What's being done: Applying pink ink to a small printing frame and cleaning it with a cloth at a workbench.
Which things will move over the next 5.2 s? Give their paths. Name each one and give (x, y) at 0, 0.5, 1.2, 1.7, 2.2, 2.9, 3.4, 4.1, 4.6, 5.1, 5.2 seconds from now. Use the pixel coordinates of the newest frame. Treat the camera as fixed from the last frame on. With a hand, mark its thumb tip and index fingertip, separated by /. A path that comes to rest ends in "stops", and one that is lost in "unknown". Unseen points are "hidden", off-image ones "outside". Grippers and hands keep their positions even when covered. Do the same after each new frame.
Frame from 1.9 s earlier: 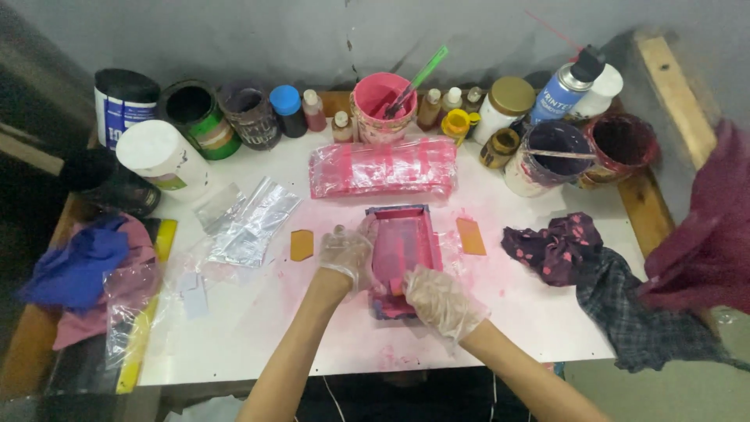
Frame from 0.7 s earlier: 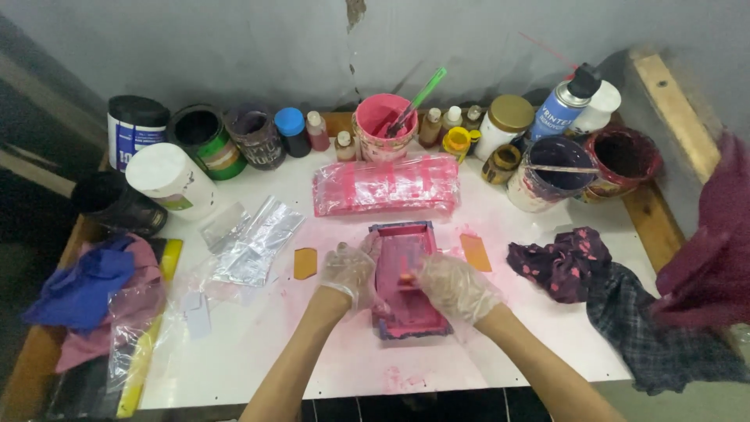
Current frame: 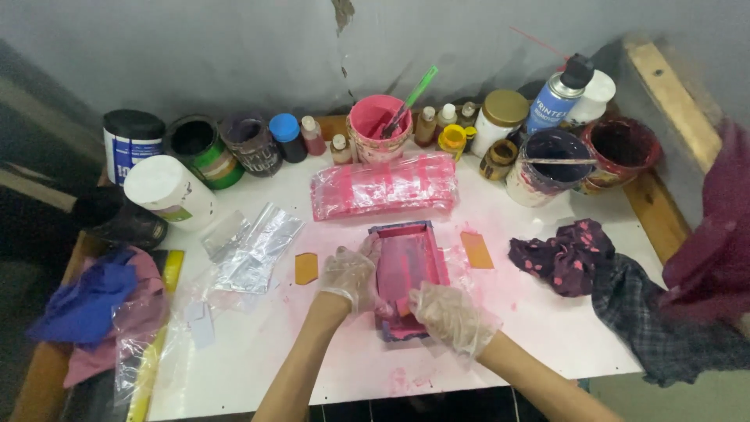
small pink-inked printing frame: (409, 279) (411, 279) (411, 276) (411, 279) (411, 278) (409, 274) (320, 275) (361, 268) (401, 261) (400, 250) (409, 240)
small orange squeegee: (404, 306) (396, 231) (408, 307) (397, 225) (401, 224) (401, 224) (296, 219) (348, 213) (391, 213) (405, 227) (416, 202)
clear plastic strip with pink stripes: hidden hidden hidden hidden (450, 263) (450, 263) (409, 272) (417, 272) hidden hidden hidden
left hand: (391, 317)/(380, 242) (392, 317)/(382, 242) (391, 316)/(381, 239) (389, 316)/(383, 241) (393, 297)/(371, 244) (381, 268)/(371, 256) (297, 274)/(286, 268) (334, 259)/(321, 253) (372, 251)/(359, 234) (376, 249)/(364, 234) (377, 241)/(365, 227)
right hand: (408, 308)/(409, 315) (387, 261)/(384, 260) (414, 309)/(403, 310) (402, 223)/(399, 217) (458, 242)/(461, 229) (457, 258)/(462, 234) (469, 256)/(469, 248) (477, 233)/(481, 230) (398, 213)/(396, 193) (410, 238)/(414, 223) (414, 215)/(424, 200)

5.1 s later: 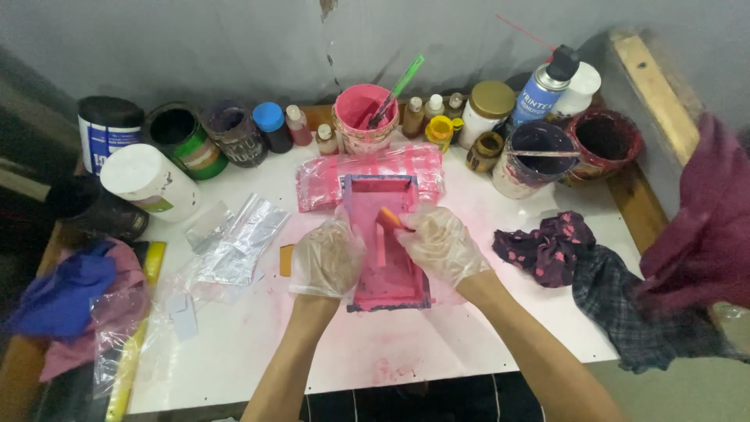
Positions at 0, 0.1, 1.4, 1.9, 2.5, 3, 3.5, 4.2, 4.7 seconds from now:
small pink-inked printing frame: (386, 243) (394, 233) (363, 268) (364, 270) (359, 270) stops
small orange squeegee: (390, 219) (401, 194) (364, 230) (375, 223) (347, 226) (354, 286) (359, 232) (361, 246) (356, 267)
left hand: (361, 241)/(350, 226) (362, 233)/(351, 220) (336, 255)/(322, 242) (332, 270)/(317, 248) (340, 308)/(331, 232) stops
right hand: (395, 230)/(399, 215) (400, 208)/(409, 193) (366, 233)/(375, 224) (380, 222)/(387, 213) (352, 229)/(350, 219) (362, 284)/(367, 281) (365, 235)/(366, 228) (378, 245)/(378, 238) (364, 273)/(363, 265)

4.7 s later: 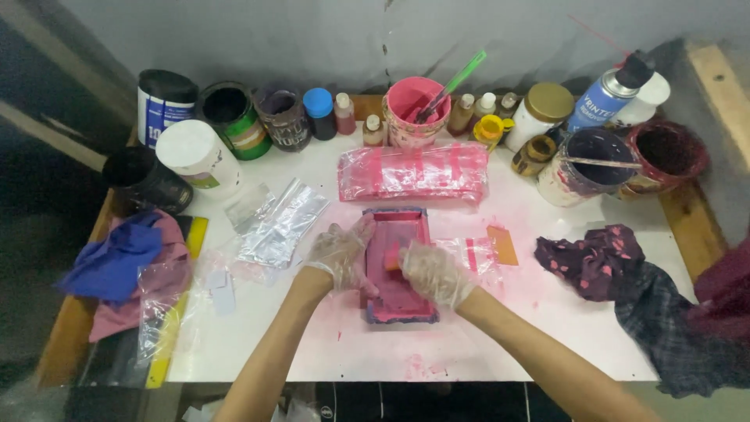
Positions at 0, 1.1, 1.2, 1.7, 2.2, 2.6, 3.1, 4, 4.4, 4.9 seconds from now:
small pink-inked printing frame: (398, 265) (402, 260) (400, 264) (402, 262) (401, 267) (404, 266) (404, 264) (377, 256) (330, 259) (328, 259)
small orange squeegee: (394, 259) (399, 296) (401, 305) (392, 224) (397, 300) (398, 214) (403, 211) (377, 200) (321, 201) (318, 202)
clear plastic strip with pink stripes: (456, 253) (456, 253) (456, 253) (456, 253) (456, 253) (456, 253) (456, 253) (456, 253) (442, 264) (443, 264)
left hand: (380, 300)/(376, 224) (381, 299)/(380, 222) (380, 298)/(379, 223) (379, 296)/(381, 221) (381, 299)/(377, 224) (377, 299)/(373, 226) (382, 262)/(361, 227) (354, 246)/(344, 240) (304, 255)/(297, 253) (301, 255)/(294, 251)
right hand: (398, 266)/(397, 258) (416, 290)/(407, 276) (419, 293)/(409, 281) (382, 247)/(379, 238) (403, 288)/(403, 285) (395, 209)/(398, 202) (473, 209)/(468, 192) (446, 238)/(446, 212) (498, 240)/(502, 237) (488, 270)/(496, 264)

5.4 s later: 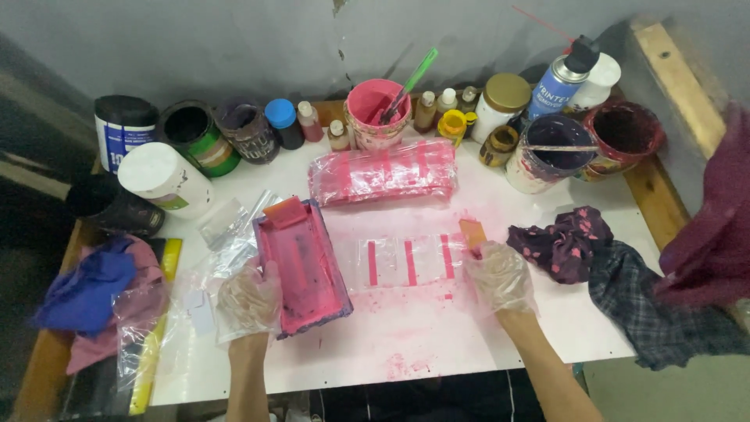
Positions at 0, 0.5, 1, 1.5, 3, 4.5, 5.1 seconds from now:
small pink-inked printing frame: (301, 268) (307, 270) (368, 258) (371, 240) (357, 263) stops
small orange squeegee: (285, 212) (293, 213) (371, 200) (375, 213) (359, 226) (349, 228) (351, 270)
clear plastic strip with pink stripes: (403, 261) (420, 260) (399, 258) stops
left hand: (273, 265)/(266, 263) (279, 267)/(273, 263) (344, 245)/(330, 245) (354, 235)/(342, 223) (341, 259)/(321, 240) (333, 306)/(322, 230) (331, 305)/(325, 233)
right hand: (451, 249)/(457, 237) (468, 228)/(469, 214) (400, 200)/(400, 182) (393, 217)/(394, 212) (357, 235)/(366, 222) (359, 226)/(362, 220) (350, 259)/(366, 257)

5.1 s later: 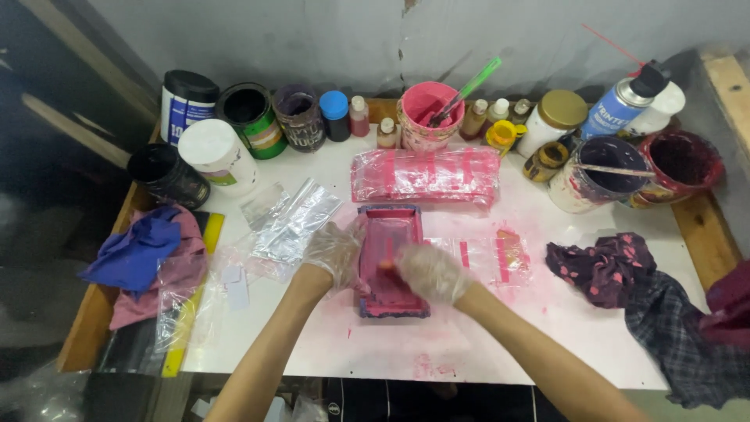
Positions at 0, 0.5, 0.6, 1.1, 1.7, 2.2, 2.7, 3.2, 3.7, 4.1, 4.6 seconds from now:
small orange squeegee: (388, 267) (384, 248) (383, 271) (378, 223) (383, 264) (387, 273) (387, 270) (383, 232) (387, 285) (379, 236) (387, 284)
left hand: (368, 300)/(366, 228) (371, 298)/(365, 219) (371, 299)/(364, 220) (359, 288)/(363, 221) (364, 294)/(369, 224) (364, 291)/(369, 221) (352, 288)/(372, 229) (358, 282)/(375, 217) (354, 288)/(371, 221) (353, 285)/(372, 220) (358, 297)/(370, 229)
right hand: (389, 256)/(403, 256) (383, 251)/(394, 249) (386, 270)/(394, 267) (394, 246)/(392, 238) (384, 265)/(387, 261) (403, 272)/(404, 274) (399, 264)/(400, 265) (388, 240)/(392, 242) (394, 273)/(404, 280) (374, 246)/(383, 252) (397, 266)/(403, 270)

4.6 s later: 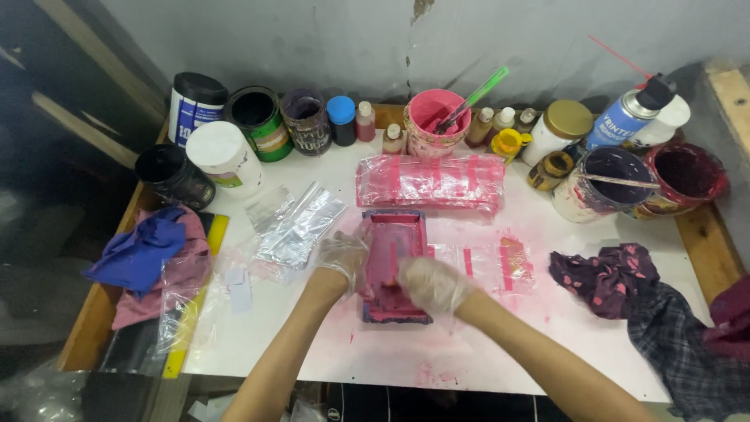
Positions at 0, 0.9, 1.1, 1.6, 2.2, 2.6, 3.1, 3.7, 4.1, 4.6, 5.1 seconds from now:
small pink-inked printing frame: (395, 267) (394, 267) (397, 268) (397, 269) (398, 270) (397, 268) (397, 268) (360, 270) (367, 292) (473, 351) (470, 347)
small orange squeegee: (391, 288) (389, 296) (389, 249) (387, 273) (382, 221) (397, 219) (397, 219) (363, 220) (386, 236) (517, 330) (515, 328)
clear plastic strip with pink stripes: (461, 261) (461, 261) (461, 261) (461, 261) (461, 261) (461, 261) (461, 261) (461, 261) (503, 289) (479, 275) (467, 275)
left hand: (363, 300)/(377, 233) (371, 303)/(373, 233) (368, 297)/(375, 231) (372, 305)/(375, 234) (373, 311)/(374, 234) (372, 303)/(372, 232) (382, 257)/(357, 243) (340, 261)/(331, 255) (352, 273)/(347, 260) (467, 320)/(457, 312) (432, 277)/(424, 266)
right hand: (401, 271)/(407, 275) (390, 293)/(395, 296) (389, 263)/(392, 270) (393, 269)/(389, 267) (393, 222)/(394, 216) (435, 199)/(434, 186) (478, 231)/(460, 213) (459, 242)/(453, 220) (540, 232)/(496, 218) (555, 240)/(548, 239) (530, 252)/(534, 252)

